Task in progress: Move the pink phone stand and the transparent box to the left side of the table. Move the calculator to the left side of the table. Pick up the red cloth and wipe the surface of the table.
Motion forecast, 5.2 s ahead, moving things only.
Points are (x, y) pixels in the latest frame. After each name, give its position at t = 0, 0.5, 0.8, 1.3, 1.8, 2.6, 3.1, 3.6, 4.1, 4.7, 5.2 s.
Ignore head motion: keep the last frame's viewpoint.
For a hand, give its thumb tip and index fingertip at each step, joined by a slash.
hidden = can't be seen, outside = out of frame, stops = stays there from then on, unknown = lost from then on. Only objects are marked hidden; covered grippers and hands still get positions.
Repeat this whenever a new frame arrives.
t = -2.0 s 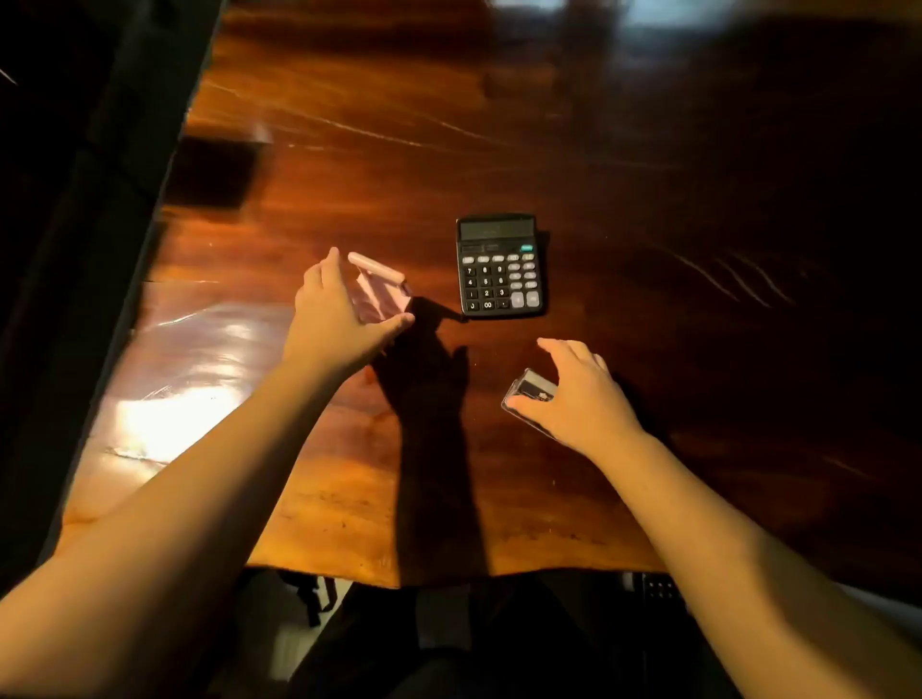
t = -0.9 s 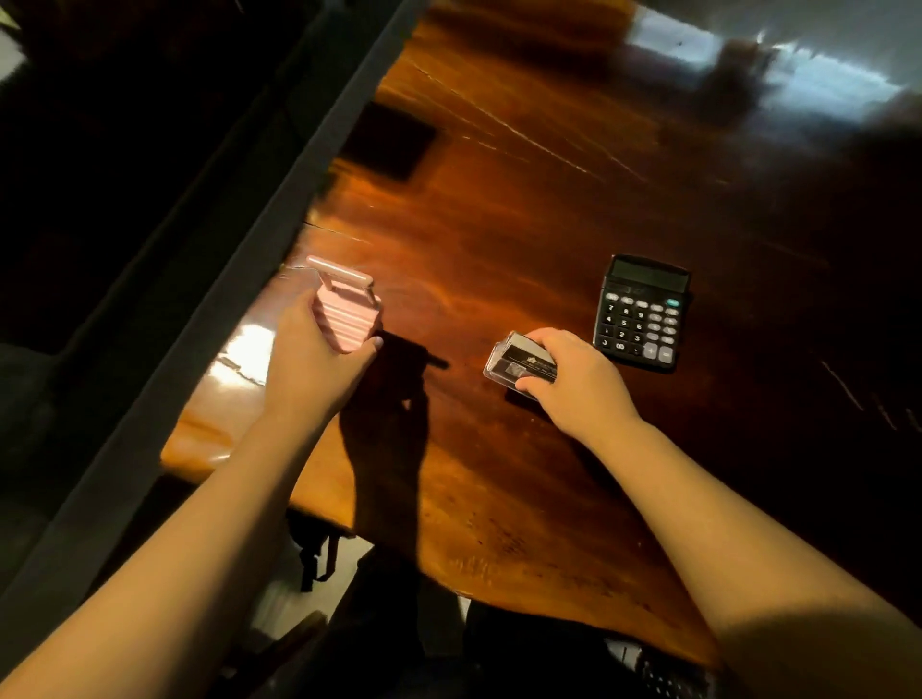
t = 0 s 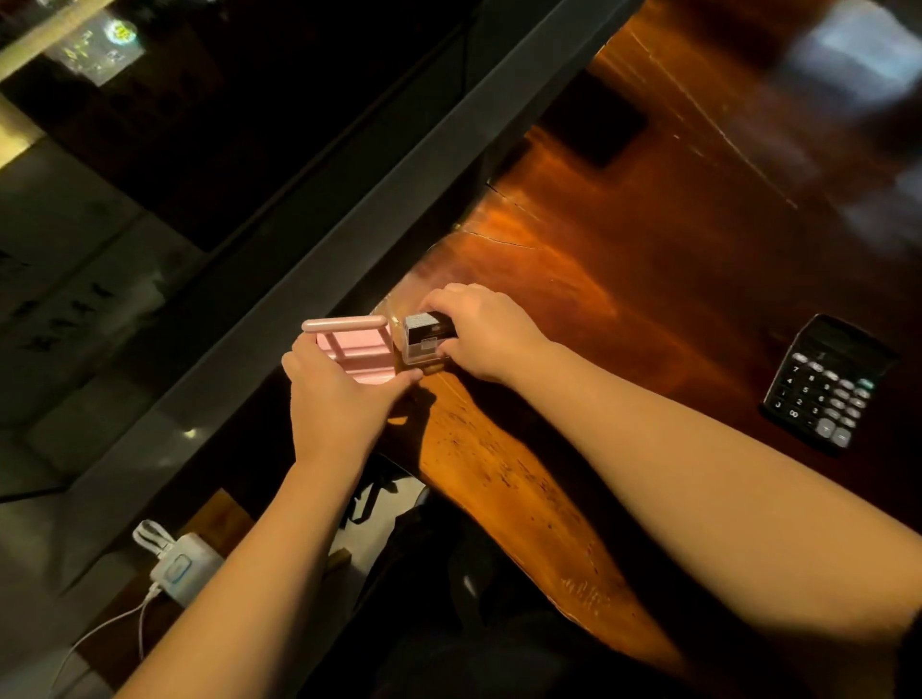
black calculator: (827, 382) (827, 382) (827, 382) (827, 382) (827, 382) (668, 308) (534, 278) (512, 282) stops
left hand: (425, 368)/(331, 330) (436, 382)/(334, 337) (415, 430)/(299, 386) (646, 433)/(609, 346) (747, 426)/(742, 320) (608, 425)/(570, 331) (560, 444)/(512, 349) (547, 445)/(496, 356) (556, 433)/(524, 348) (844, 592)/(830, 446) outside
right hand: (436, 343)/(418, 302) (451, 350)/(439, 275) (573, 311)/(600, 256) (790, 355)/(851, 327) (765, 387)/(872, 366) (628, 344)/(707, 293) (501, 326)/(564, 263) (484, 334)/(544, 262) (556, 343)/(612, 293) (827, 614)/(907, 560) outside

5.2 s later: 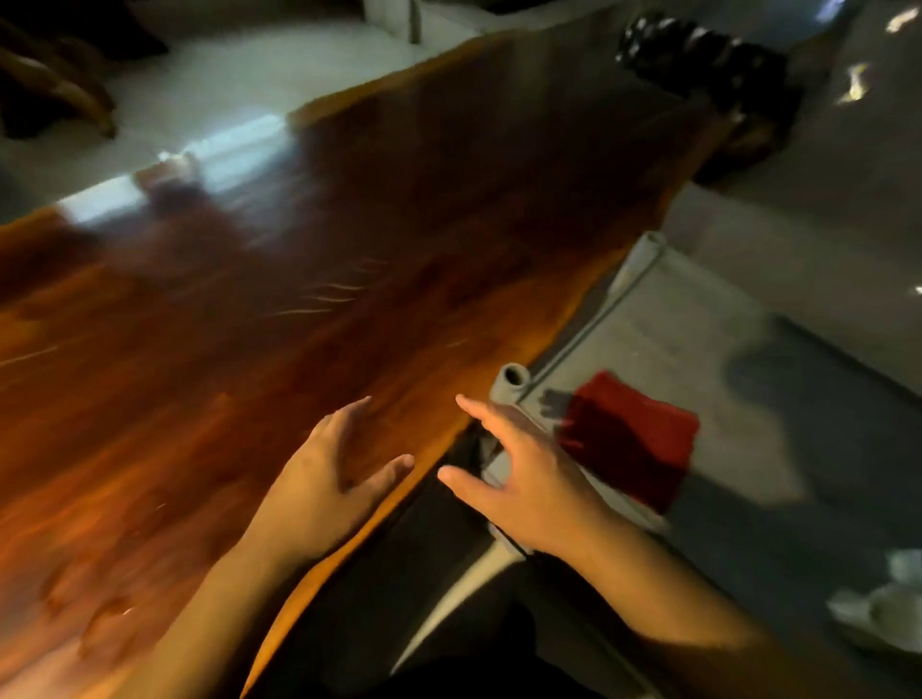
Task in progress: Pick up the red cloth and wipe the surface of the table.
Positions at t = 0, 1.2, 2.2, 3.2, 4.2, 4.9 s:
red cloth: (628, 440) (624, 442) (538, 469) (242, 536) (280, 426) (230, 446)
left hand: (405, 461)/(372, 388) (629, 403)/(595, 394) (525, 472)/(522, 440) (151, 563)/(150, 538) (145, 624)/(40, 680) (141, 688)/outside
right hand: (441, 471)/(459, 388) (668, 444)/(680, 444) (581, 457)/(565, 448) (249, 500)/(245, 485) (228, 461)/(227, 414) (176, 487)/(163, 447)

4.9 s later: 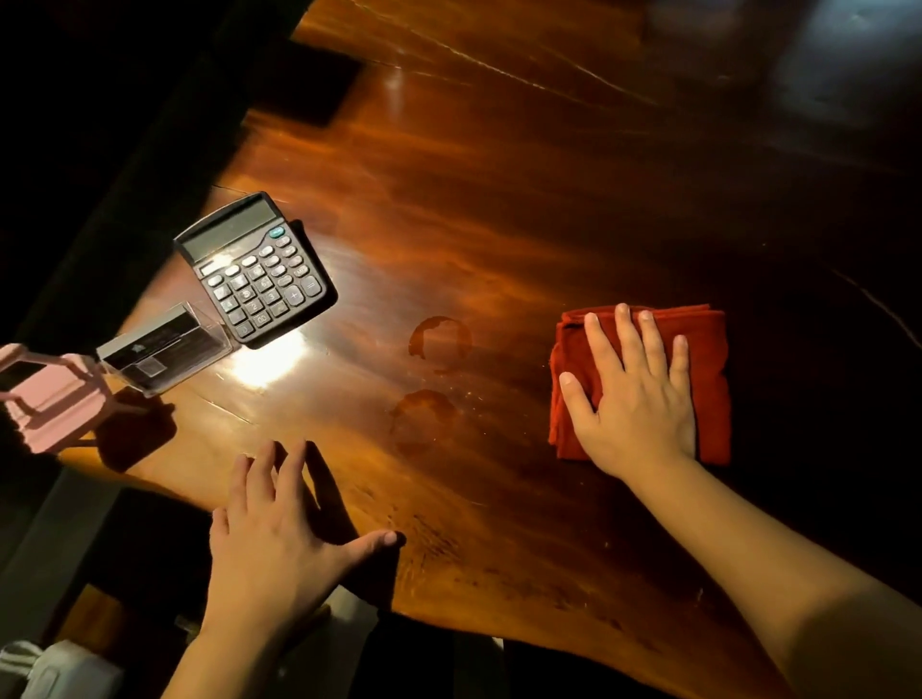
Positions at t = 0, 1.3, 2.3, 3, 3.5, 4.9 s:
red cloth: (640, 383) (508, 416) (596, 429) (459, 475) (630, 541) (469, 439)
left hand: (392, 527)/(295, 432) (411, 538)/(327, 407) (411, 569)/(330, 422) (392, 592)/(326, 428) (431, 587)/(361, 417) (422, 577)/(345, 423)
right hand: (570, 371)/(600, 314) (444, 443)/(446, 375) (497, 426)/(535, 365) (377, 527)/(377, 449) (557, 568)/(565, 488) (383, 473)/(385, 408)

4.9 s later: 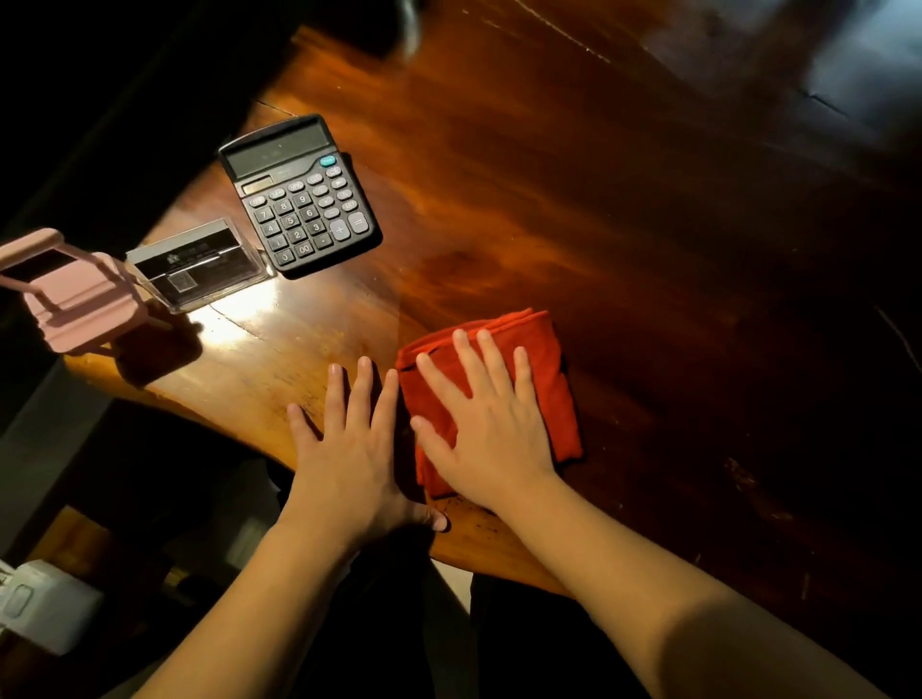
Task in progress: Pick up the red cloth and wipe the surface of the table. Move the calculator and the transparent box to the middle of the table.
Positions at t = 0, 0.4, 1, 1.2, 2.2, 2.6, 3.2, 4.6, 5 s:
transparent card box: (197, 265) (197, 265) (197, 265) (197, 265) (197, 265) (227, 249) (250, 225) (770, 309) (757, 319)
black calculator: (298, 195) (298, 195) (298, 195) (298, 195) (298, 195) (299, 194) (344, 194) (842, 344) (829, 352)
red cloth: (487, 401) (542, 468) (546, 469) (529, 480) stops
left hand: (454, 519)/(386, 365) (456, 525)/(391, 364) (472, 523)/(394, 388) (450, 500)/(356, 390) (232, 258)/(197, 170) (224, 263)/(221, 232) (245, 249)/(239, 203) (756, 310)/(784, 285) (746, 321)/(772, 291)
right hand: (420, 418)/(426, 355) (489, 497)/(485, 427) (516, 515)/(501, 440) (522, 493)/(507, 433) (266, 239)/(307, 147) (265, 274)/(285, 159) (304, 265)/(339, 138) (770, 359)/(897, 323) (767, 365)/(884, 335)

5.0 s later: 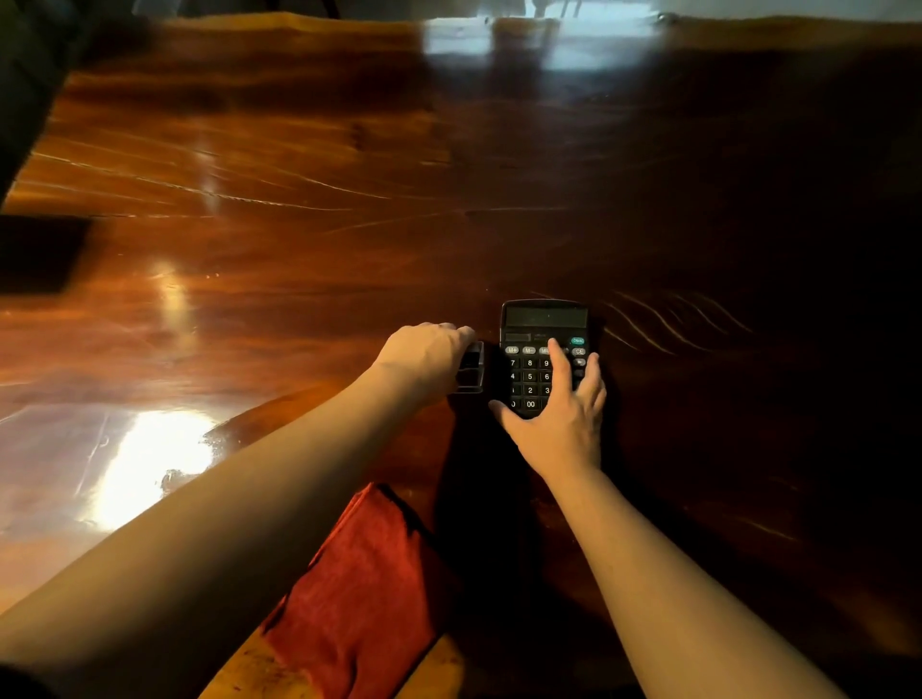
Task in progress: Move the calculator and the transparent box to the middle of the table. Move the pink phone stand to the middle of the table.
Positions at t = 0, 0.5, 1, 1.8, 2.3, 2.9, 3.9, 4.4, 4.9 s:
pink chair-shaped phone stand: outside outside outside outside outside (227, 362) (346, 348) stops
transparent card box: (468, 368) (440, 368) stops
left hand: (456, 377)/(468, 341) (407, 405)/(387, 306) (114, 502)/outside outside outside (212, 412)/(200, 295) (348, 402)/(321, 283) (258, 561)/(218, 473) (307, 579)/(298, 494)
right hand: (492, 401)/(555, 338) (460, 416)/(529, 337) (225, 499)/(258, 378) outside (87, 593)/(114, 466) (331, 524)/(384, 421) (388, 541)/(429, 445) (331, 568)/(375, 467) (366, 595)/(434, 518)

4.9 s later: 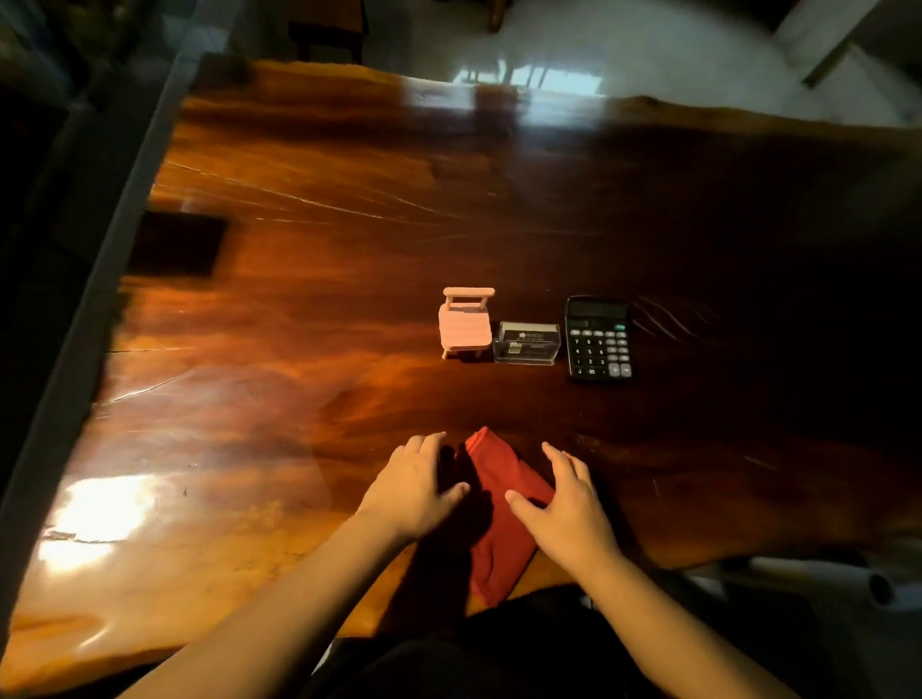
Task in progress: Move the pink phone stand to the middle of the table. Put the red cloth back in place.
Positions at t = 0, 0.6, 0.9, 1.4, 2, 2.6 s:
red cloth: (483, 515) (489, 513) (492, 517) (618, 550) outside outside
left hand: (466, 483)/(441, 430) (490, 461)/(467, 467) (486, 469)/(473, 478) (559, 508)/(550, 506) outside outside
right hand: (509, 494)/(544, 444) (533, 494)/(544, 500) (541, 511)/(542, 504) (665, 569)/(648, 553) outside outside

